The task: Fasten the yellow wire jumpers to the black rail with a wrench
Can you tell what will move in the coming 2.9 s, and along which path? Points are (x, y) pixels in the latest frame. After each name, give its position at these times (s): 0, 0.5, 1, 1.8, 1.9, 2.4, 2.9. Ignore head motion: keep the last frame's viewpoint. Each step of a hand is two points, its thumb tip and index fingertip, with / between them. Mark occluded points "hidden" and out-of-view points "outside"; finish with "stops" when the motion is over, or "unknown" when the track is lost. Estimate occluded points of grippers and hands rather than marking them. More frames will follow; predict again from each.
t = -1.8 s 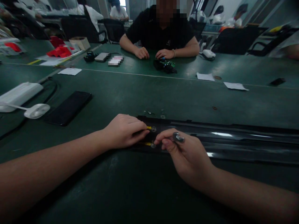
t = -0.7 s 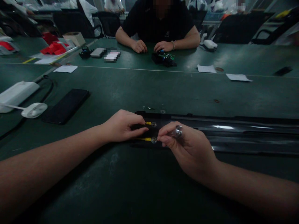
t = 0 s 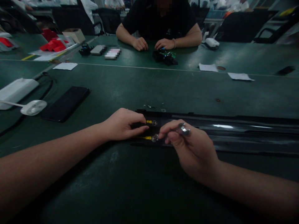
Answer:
small silver wrench: (180, 130) (178, 131) (173, 134) (171, 135) (172, 136) (175, 132) (176, 131)
right hand: (166, 131)/(161, 137) (163, 132)/(162, 138) (160, 135)/(159, 140) (161, 136)/(157, 141) (158, 138)/(159, 142) (162, 134)/(159, 140) (163, 133)/(158, 139)

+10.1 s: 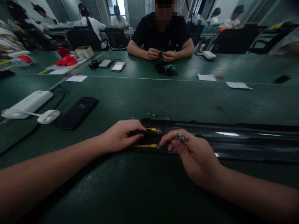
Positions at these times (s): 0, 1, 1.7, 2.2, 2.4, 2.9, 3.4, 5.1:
small silver wrench: (178, 138) (184, 139) (187, 133) (191, 143) (190, 146) (173, 148) (162, 144) (159, 144)
left hand: (141, 135)/(146, 134) (141, 135)/(146, 134) (142, 141)/(149, 134) stops
right hand: (171, 139)/(164, 143) (173, 138)/(167, 142) (178, 133)/(172, 138) (201, 144)/(194, 145) (201, 152)/(193, 151) (188, 149)/(185, 155) (176, 154)/(176, 158) (174, 151)/(176, 152)

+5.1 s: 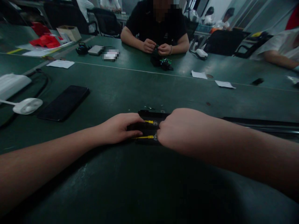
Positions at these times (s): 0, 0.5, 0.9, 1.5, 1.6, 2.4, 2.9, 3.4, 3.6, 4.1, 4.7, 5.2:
small silver wrench: (156, 135) (157, 135) (157, 136) (157, 136) (157, 135) (158, 134) (158, 134) (159, 132) (168, 130) (173, 123) (177, 133) (176, 133)

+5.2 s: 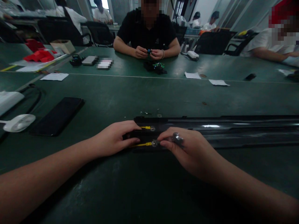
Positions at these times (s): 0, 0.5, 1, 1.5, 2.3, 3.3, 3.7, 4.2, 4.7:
small silver wrench: (173, 138) (172, 138) (173, 134) (173, 137) (176, 132) (179, 135) (176, 134) stops
right hand: (163, 141)/(158, 144) (162, 141)/(158, 145) (163, 136)/(158, 140) (160, 139)/(159, 142) (167, 130)/(166, 137) (167, 132)/(161, 138) (162, 133)/(162, 140) (161, 137)/(157, 142) (162, 136)/(158, 142)

